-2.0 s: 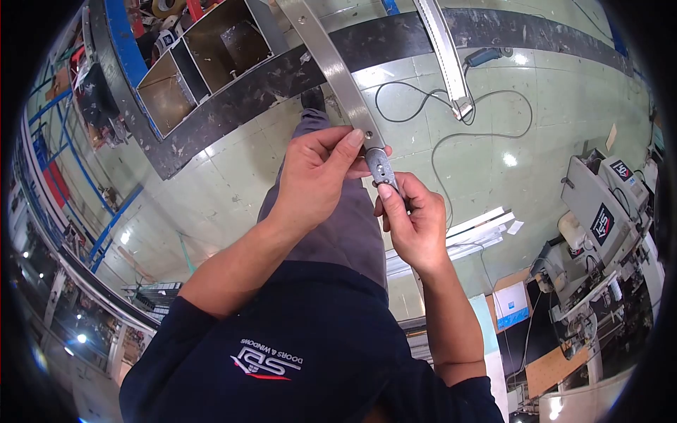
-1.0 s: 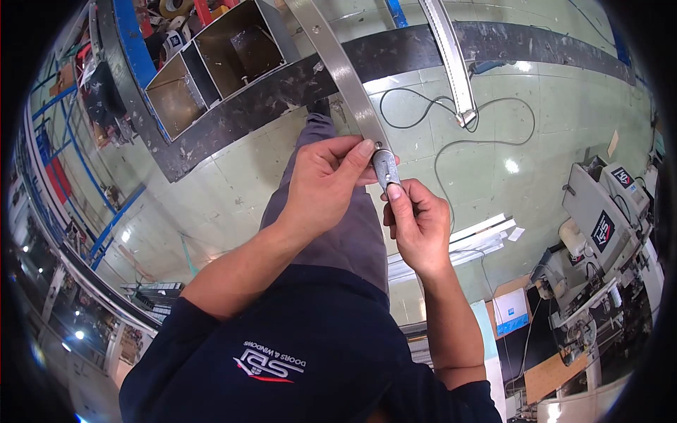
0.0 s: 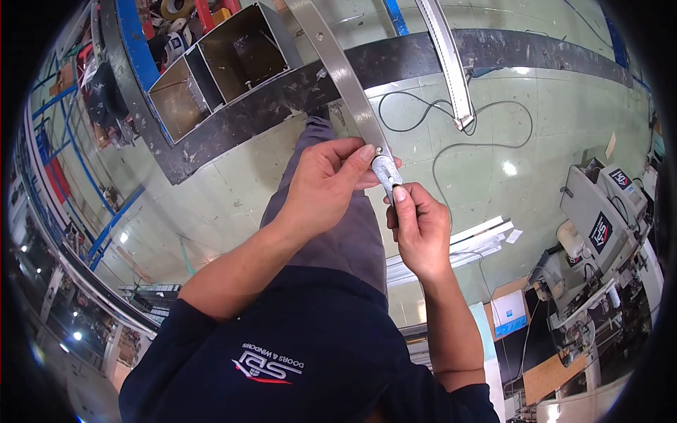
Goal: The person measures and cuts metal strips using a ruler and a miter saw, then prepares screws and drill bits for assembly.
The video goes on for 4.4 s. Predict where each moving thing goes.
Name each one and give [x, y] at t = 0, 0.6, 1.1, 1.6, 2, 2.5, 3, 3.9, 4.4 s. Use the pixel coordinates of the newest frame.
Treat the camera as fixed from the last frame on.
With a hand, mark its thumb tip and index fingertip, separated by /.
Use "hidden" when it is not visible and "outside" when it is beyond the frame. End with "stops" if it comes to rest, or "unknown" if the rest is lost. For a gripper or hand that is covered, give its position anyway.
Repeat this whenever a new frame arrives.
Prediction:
short silver metal strip with end plate: [389, 182] [394, 184] [403, 187] [542, 393] [288, 244] [183, 112] [187, 91] [206, 38] [77, 86]
left hand: [368, 145]/[386, 147] [368, 145]/[387, 139] [370, 147]/[385, 126] [424, 402]/[468, 356] [179, 307]/[166, 248] [137, 129]/[152, 90] [144, 106]/[157, 66] [160, 54]/[190, 31] unknown
right hand: [395, 190]/[391, 207] [398, 192]/[401, 201] [408, 201]/[408, 216] unknown

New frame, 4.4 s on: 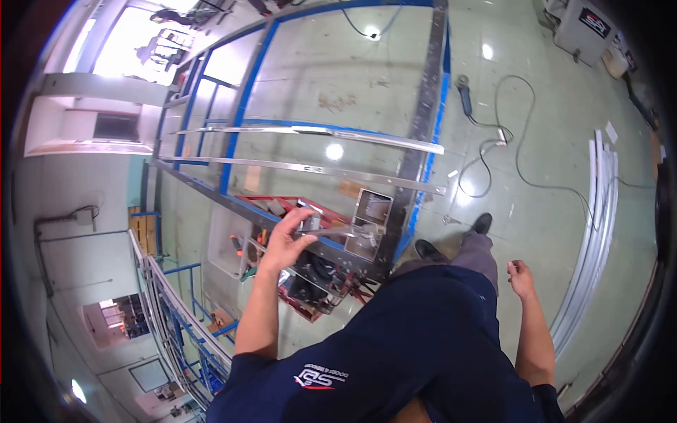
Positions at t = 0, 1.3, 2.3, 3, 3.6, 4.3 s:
short silver metal strip with end plate: [324, 231] [354, 233] [337, 204] [337, 204] [337, 204] hidden
left hand: [320, 240]/[314, 214] [343, 241]/[346, 232] [395, 392]/[403, 393] [273, 399]/[280, 401] [185, 367]/[182, 364] [114, 295]/[113, 293]
right hand: [509, 262]/[510, 265] [520, 284]/[523, 284] [423, 328]/[424, 314] [311, 365]/[315, 354] [202, 320]/[204, 311] [161, 247]/[163, 243]

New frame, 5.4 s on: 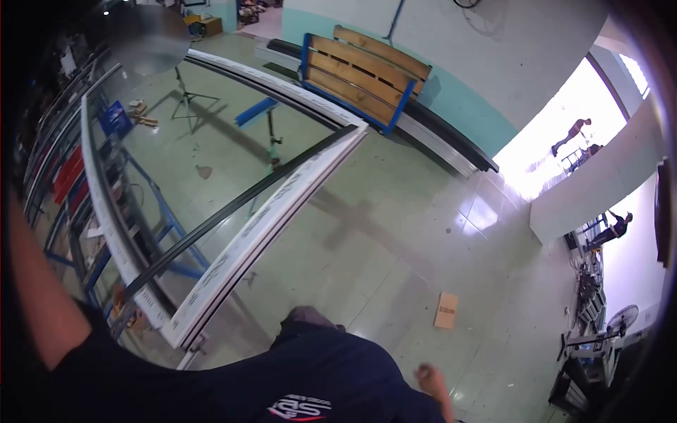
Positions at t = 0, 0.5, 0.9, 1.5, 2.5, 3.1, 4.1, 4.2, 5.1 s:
left hand: [274, 222]/[286, 189] [378, 47]/[375, 44] [365, 26]/[360, 25] outside outside [193, 32]/[192, 34] [162, 32]/[161, 34] [159, 32]/[157, 34] [159, 24]/[158, 26]
right hand: [416, 370]/[421, 366] [448, 213]/[450, 214] [452, 148]/[453, 150] [382, 84]/[383, 87] [273, 34]/[273, 37] [215, 21]/[217, 22] [179, 26]/[181, 27] [174, 25]/[176, 27] [166, 23]/[165, 25]

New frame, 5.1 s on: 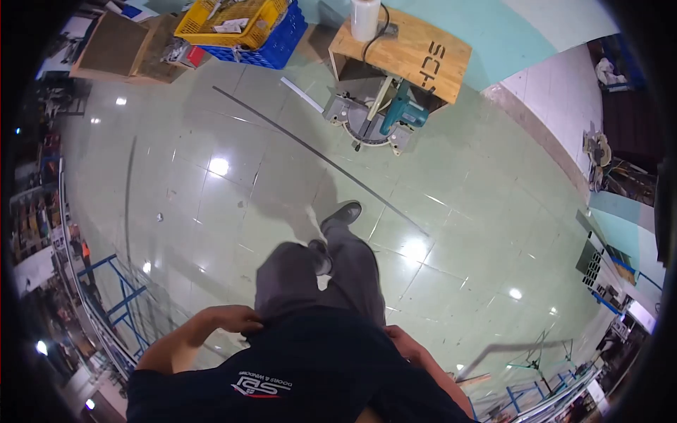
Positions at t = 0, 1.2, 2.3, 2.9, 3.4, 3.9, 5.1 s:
long dark flat metal strip: [323, 157] [319, 163] [293, 94] [291, 83] [287, 85] [286, 99] [311, 108]
teal and beige miter saw: [377, 113] [377, 113] [382, 114] [378, 119] [381, 124] [386, 126] [373, 134]
left hand: [265, 329]/[262, 327] [303, 148]/[311, 143] [279, 92]/[276, 87] [328, 100]/[316, 99] [321, 104]/[311, 103] [324, 116]/[314, 114] [315, 112]/[302, 112]
right hand: [373, 335]/[370, 337] [357, 187]/[359, 185] [384, 101]/[395, 101] [384, 106]/[381, 114] [390, 123]/[389, 126] [380, 132]/[385, 131] [377, 134]/[380, 133]

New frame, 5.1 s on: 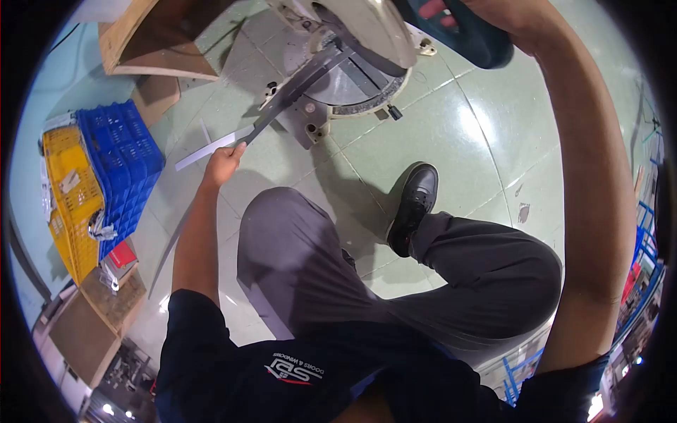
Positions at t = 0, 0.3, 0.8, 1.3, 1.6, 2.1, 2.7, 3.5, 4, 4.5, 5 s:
long dark flat metal strip: [241, 144] [248, 140] [247, 138] [247, 141] [246, 143] [245, 141] [240, 147] [244, 140] [245, 140] [244, 140] [206, 178]
teal and beige miter saw: [354, 53] [340, 47] [329, 48] [351, 68] [355, 75] [366, 55] [364, 50] [350, 54] [346, 60] [362, 45] [368, 36]
left hand: [244, 143]/[234, 167] [243, 146]/[233, 168] [239, 145]/[231, 168] [243, 146]/[230, 170] [245, 146]/[232, 169] [245, 145]/[233, 170] [243, 144]/[235, 161] [239, 145]/[233, 152] [241, 143]/[233, 153] [243, 144]/[234, 160] [250, 135]/[243, 152]
right hand: outside [447, 15]/[445, 14] outside/[432, 12] outside/[438, 36] outside/[431, 8] outside/[438, 21] [467, 50]/[441, 66] [451, 70]/[446, 73] [457, 73]/[452, 78] [466, 5]/[445, 45] outside/[438, 29]

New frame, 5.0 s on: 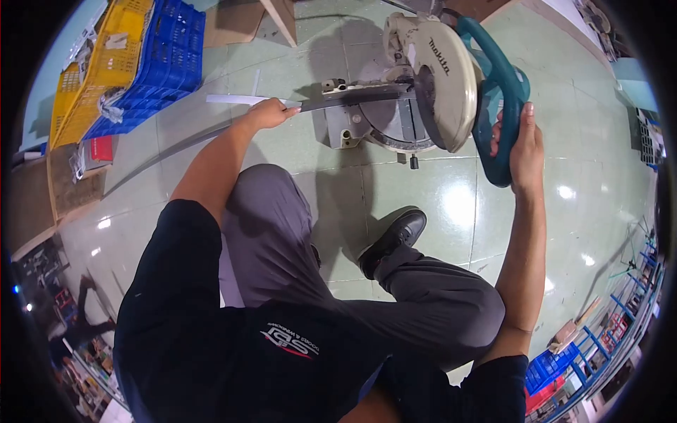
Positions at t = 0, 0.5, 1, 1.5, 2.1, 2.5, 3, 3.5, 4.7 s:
long dark flat metal strip: [238, 122] [294, 109] [301, 109] [237, 121] [237, 121] [291, 111] [293, 110] [295, 109] [226, 160]
teal and beige miter saw: [434, 90] [476, 127] [457, 114] [437, 96] [434, 94] [445, 93] [459, 106] [456, 101] [452, 96]
left hand: [300, 109]/[281, 119] [295, 110]/[272, 118] [302, 111]/[279, 121] [300, 111]/[282, 121] [301, 109]/[282, 119] [296, 109]/[280, 112] [291, 109]/[274, 119] [292, 109]/[275, 118] [261, 152]/[250, 158]
right hand: [531, 103]/[500, 118] [522, 121]/[495, 135] [512, 131]/[489, 143] [504, 146]/[479, 152] [501, 146]/[476, 151] [487, 153]/[480, 155] [490, 152]/[481, 155] [486, 153]/[477, 154] [540, 48]/[506, 74]

